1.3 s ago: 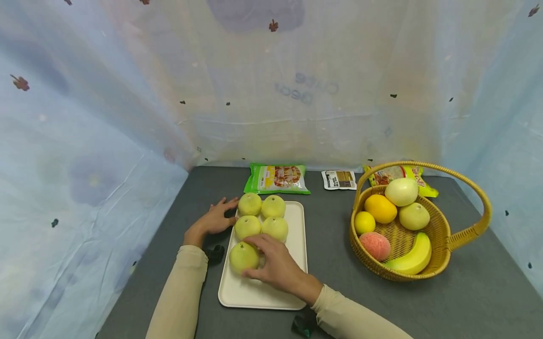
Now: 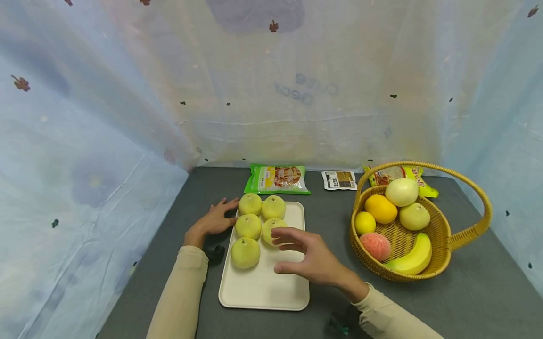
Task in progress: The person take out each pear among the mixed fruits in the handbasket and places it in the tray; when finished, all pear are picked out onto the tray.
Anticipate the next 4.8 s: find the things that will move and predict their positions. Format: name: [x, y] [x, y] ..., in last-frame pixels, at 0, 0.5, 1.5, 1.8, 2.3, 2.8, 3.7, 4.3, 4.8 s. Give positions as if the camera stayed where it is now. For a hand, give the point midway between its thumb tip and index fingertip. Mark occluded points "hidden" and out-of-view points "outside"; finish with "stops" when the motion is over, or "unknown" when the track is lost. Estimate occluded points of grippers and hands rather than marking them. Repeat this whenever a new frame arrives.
pale yellow-green pear: [401, 191] [401, 191] [401, 192] [402, 192] [400, 192] [402, 192] [400, 214] [365, 241] [336, 259]
right hand: [269, 250] [336, 235] [399, 192] [410, 187] [407, 185] [407, 185] [398, 211] [362, 240] [332, 259]

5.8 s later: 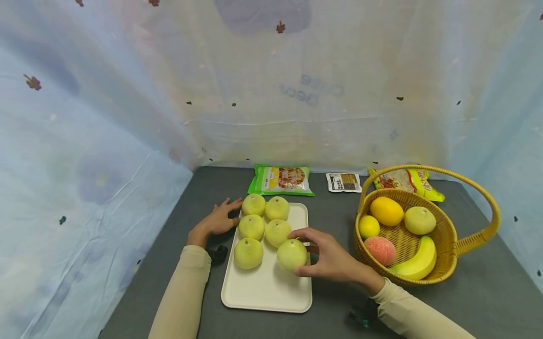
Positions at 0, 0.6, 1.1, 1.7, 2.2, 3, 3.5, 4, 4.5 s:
pale yellow-green pear: [292, 255] [281, 261] [277, 257] stops
right hand: [287, 257] [276, 261] [273, 258] [282, 254] [324, 251] [393, 209] [414, 214] [416, 217] [410, 223]

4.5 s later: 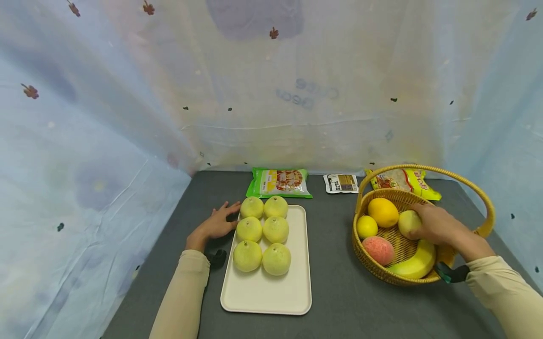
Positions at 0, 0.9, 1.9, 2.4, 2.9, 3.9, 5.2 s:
yellow-green pear: [411, 224] [411, 224] [390, 229] [341, 256] [309, 277] [265, 297] [262, 285]
right hand: [408, 222] [405, 223] [383, 227] [335, 256] [303, 278] [257, 299] [254, 288]

